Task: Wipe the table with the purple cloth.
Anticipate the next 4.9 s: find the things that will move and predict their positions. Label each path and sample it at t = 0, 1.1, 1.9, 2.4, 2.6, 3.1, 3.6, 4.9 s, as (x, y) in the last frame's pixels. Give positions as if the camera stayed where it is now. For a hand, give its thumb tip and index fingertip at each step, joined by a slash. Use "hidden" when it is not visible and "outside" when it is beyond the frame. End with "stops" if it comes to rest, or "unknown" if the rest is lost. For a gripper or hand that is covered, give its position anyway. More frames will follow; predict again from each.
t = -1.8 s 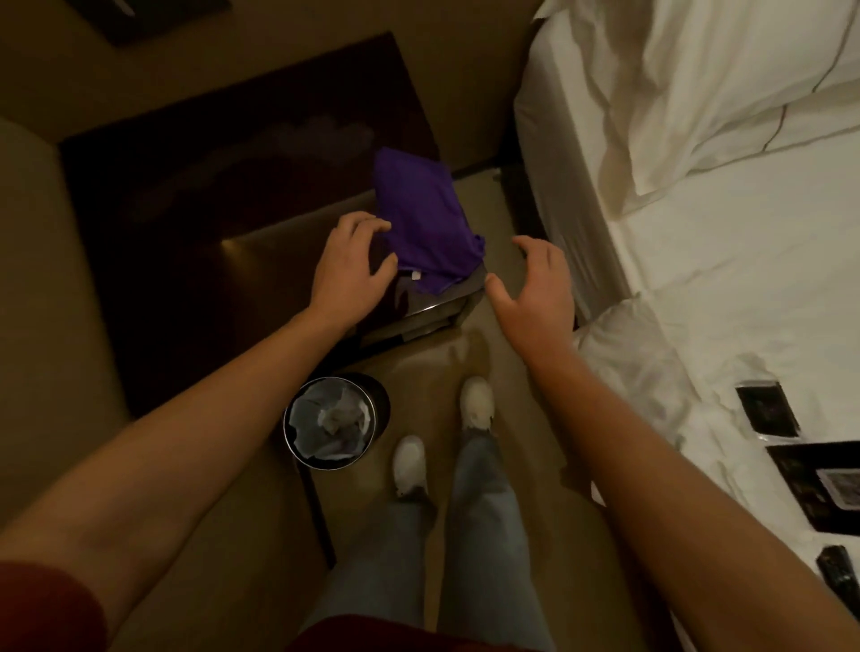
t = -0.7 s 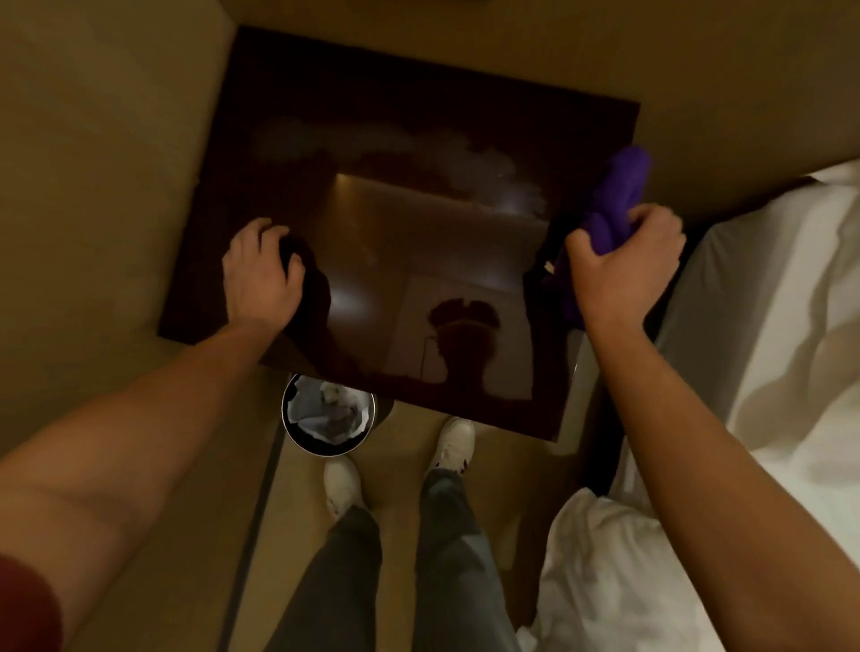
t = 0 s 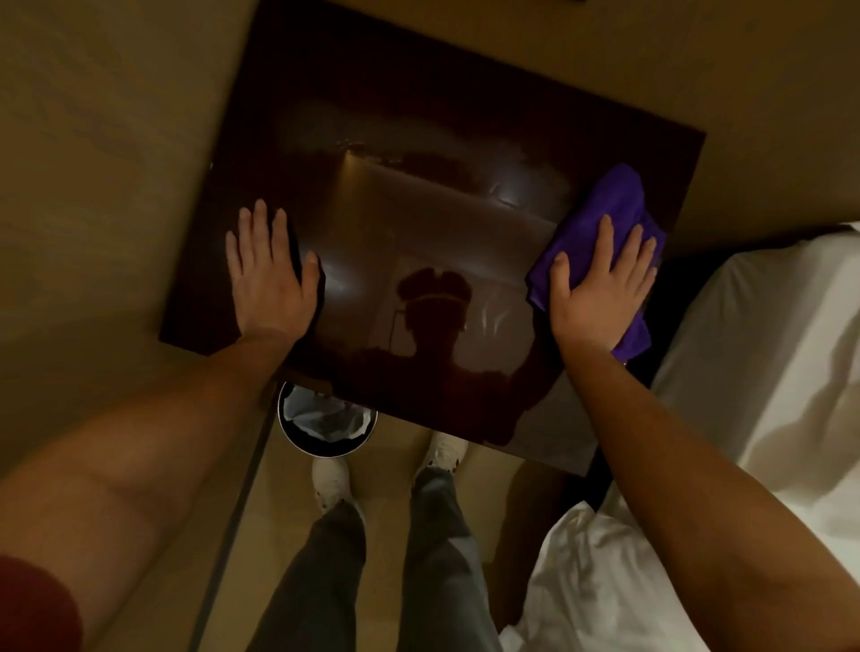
purple cloth: (601, 255) (483, 223) (476, 105) (330, 70) (329, 116) (433, 240) (603, 247) (429, 313)
left hand: (308, 253)/(273, 214) (302, 245)/(273, 212) (305, 247)/(270, 211) (300, 244)/(251, 211) (292, 244)/(247, 212) (248, 271)/(226, 239) (248, 285)/(212, 258) (277, 303)/(252, 268)
right hand: (567, 254)/(614, 221) (432, 250)/(456, 198) (408, 115)/(441, 59) (253, 90)/(248, 44) (269, 157)/(252, 114) (370, 284)/(367, 237) (536, 267)/(582, 234) (380, 359)/(382, 310)

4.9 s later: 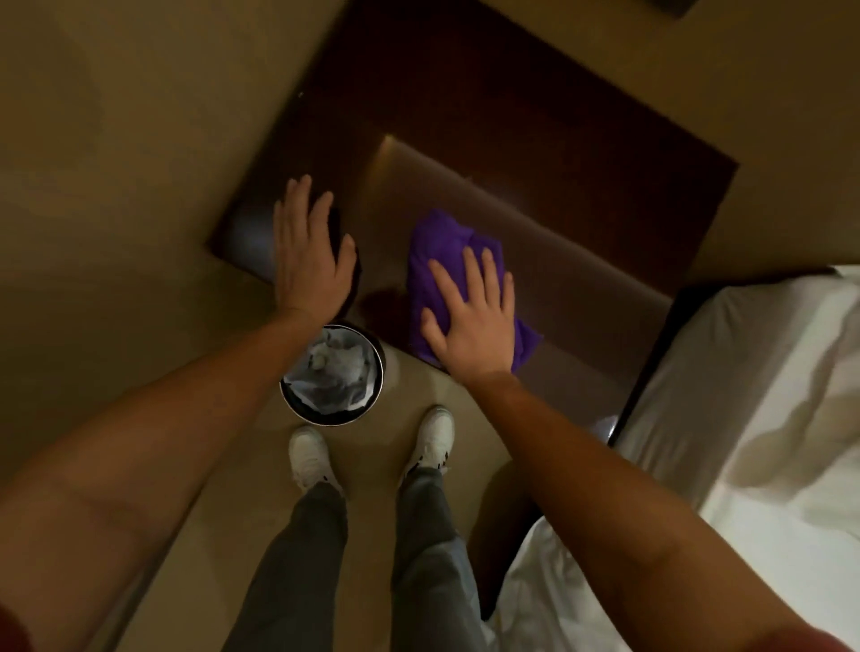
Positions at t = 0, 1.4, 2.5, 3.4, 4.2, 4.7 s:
purple cloth: (461, 289) (438, 325) (481, 301) (688, 356) (698, 607) outside
left hand: (347, 234)/(327, 196) (435, 260)/(428, 260) (434, 230)/(427, 240) (732, 283)/(710, 265) (737, 619)/(726, 582) outside
right hand: (431, 310)/(442, 262) (421, 352)/(437, 276) (484, 307)/(511, 273) (697, 385)/(676, 351) outside/(662, 612) outside

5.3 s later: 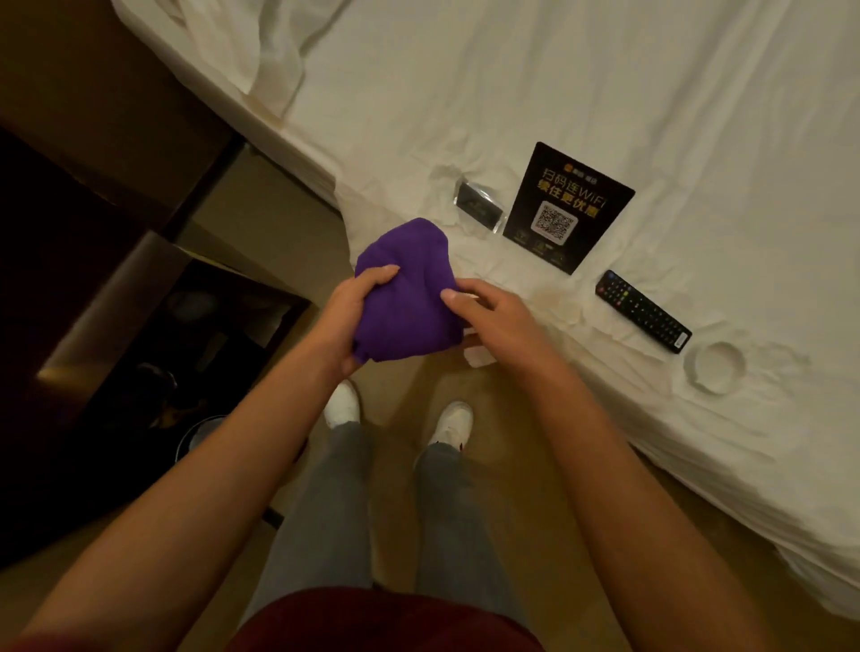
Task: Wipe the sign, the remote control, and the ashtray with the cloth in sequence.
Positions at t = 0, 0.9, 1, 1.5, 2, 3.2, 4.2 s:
purple cloth: (406, 292) (363, 208) (361, 205) (368, 173) (457, 69) (481, 130) (459, 207)
small black sign in clear acrylic: (478, 206) (460, 197) (459, 197) (471, 149) (465, 184) (519, 141) (518, 199)
left hand: (401, 272)/(407, 274) (341, 162)/(367, 189) (341, 158)/(364, 187) (350, 126)/(364, 146) (449, 49)/(453, 53) (487, 124)/(487, 128) (456, 141)/(469, 149)
right hand: (447, 292)/(441, 282) (470, 202)/(468, 203) (472, 200)/(470, 203) (467, 139)/(475, 117) (467, 153)/(470, 158) (519, 138)/(542, 109) (509, 166)/(530, 175)

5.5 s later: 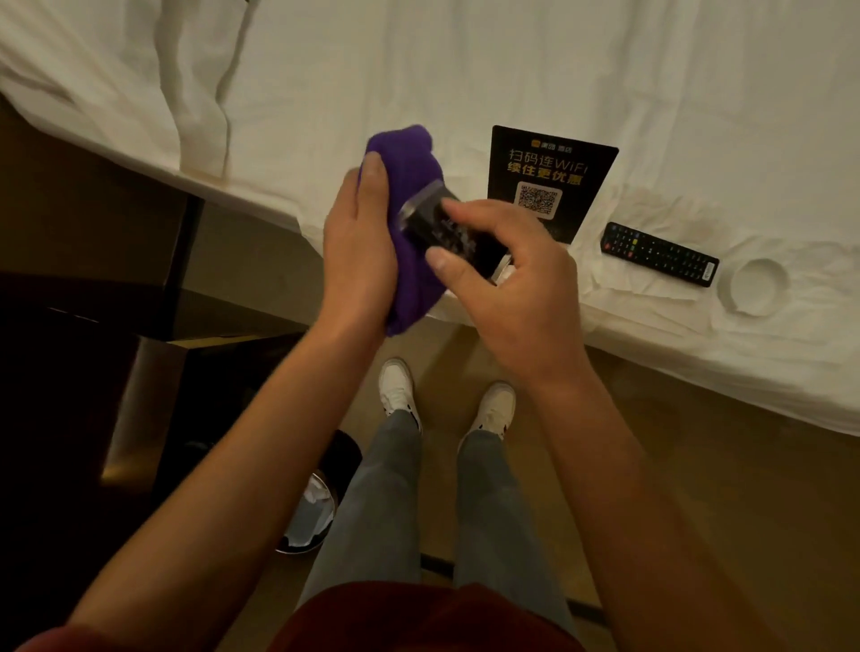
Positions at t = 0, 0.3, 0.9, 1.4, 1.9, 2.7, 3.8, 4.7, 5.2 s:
purple cloth: (407, 222) (425, 243) (445, 317) (410, 255) (416, 232) (305, 244) (345, 251) (542, 193) (600, 128)
small black sign in clear acrylic: (454, 238) (461, 264) (494, 234) (500, 206) (445, 312) (410, 187) (429, 196) stops
black WiFi QR code sign: (547, 184) (547, 184) (547, 184) (547, 184) (547, 184) (547, 184) (547, 184) (641, 173) (601, 253)
left hand: (375, 161)/(412, 188) (422, 185)/(431, 226) (441, 249)/(459, 260) (402, 201)/(422, 216) (409, 192)/(425, 193) (283, 196)/(303, 202) (328, 206)/(343, 209) (546, 191)/(532, 168) (590, 134)/(573, 106)
right hand: (441, 251)/(455, 207) (441, 277)/(444, 228) (451, 254)/(529, 138) (480, 241)/(510, 158) (444, 357)/(422, 275) (404, 214)/(418, 175) (558, 128)/(611, 77) (640, 162)/(603, 134) (593, 225)/(523, 212)

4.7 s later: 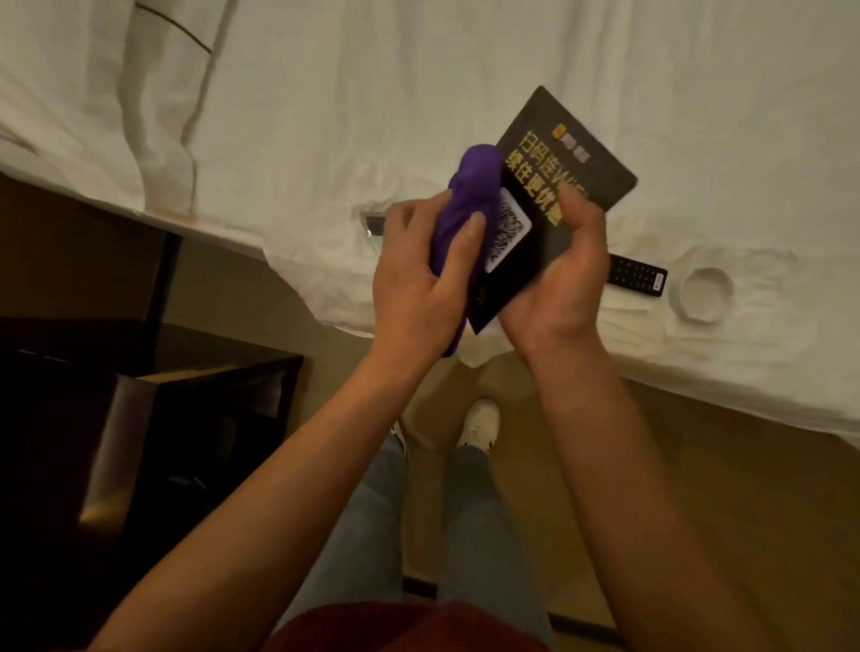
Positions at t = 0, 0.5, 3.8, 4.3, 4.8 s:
purple cloth: (468, 222) (504, 163) (571, 378) (518, 286) (401, 314)
black WiFi QR code sign: (544, 202) (514, 275) hidden hidden (563, 265)
left hand: (467, 220)/(458, 199) (491, 170)/(481, 144) (535, 389)/(544, 346) (490, 294)/(475, 255) (372, 276)/(386, 280)
right hand: (548, 191)/(512, 168) (498, 252)/(453, 239) unknown

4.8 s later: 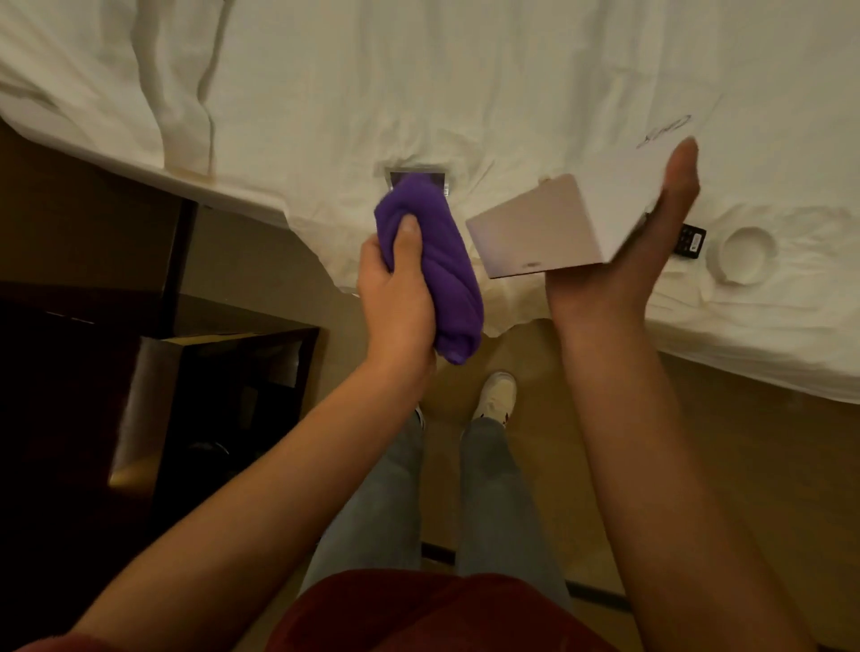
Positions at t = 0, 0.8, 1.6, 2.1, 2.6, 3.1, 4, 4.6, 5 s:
purple cloth: (435, 265) (445, 258) (429, 284) (414, 302) (403, 298) (422, 288) (448, 290) (576, 303) (596, 274)
black WiFi QR code sign: (611, 208) (573, 189) (478, 270) (488, 299) (538, 161) (525, 166) (527, 149) stops
left hand: (406, 224)/(419, 229) (408, 206)/(428, 212) (418, 226)/(426, 231) (416, 241)/(422, 248) (389, 244)/(395, 249) (408, 234)/(415, 239) (441, 237)/(447, 243) (583, 251)/(582, 257) (609, 222)/(608, 228)
right hand: (649, 164)/(624, 158) (527, 206)/(589, 179) (467, 289)/(476, 235) (515, 290)/(511, 278) (566, 189)/(552, 160) (567, 170)/(562, 157) (587, 188)/(586, 163) (711, 284)/(703, 264) (693, 279)/(698, 253)

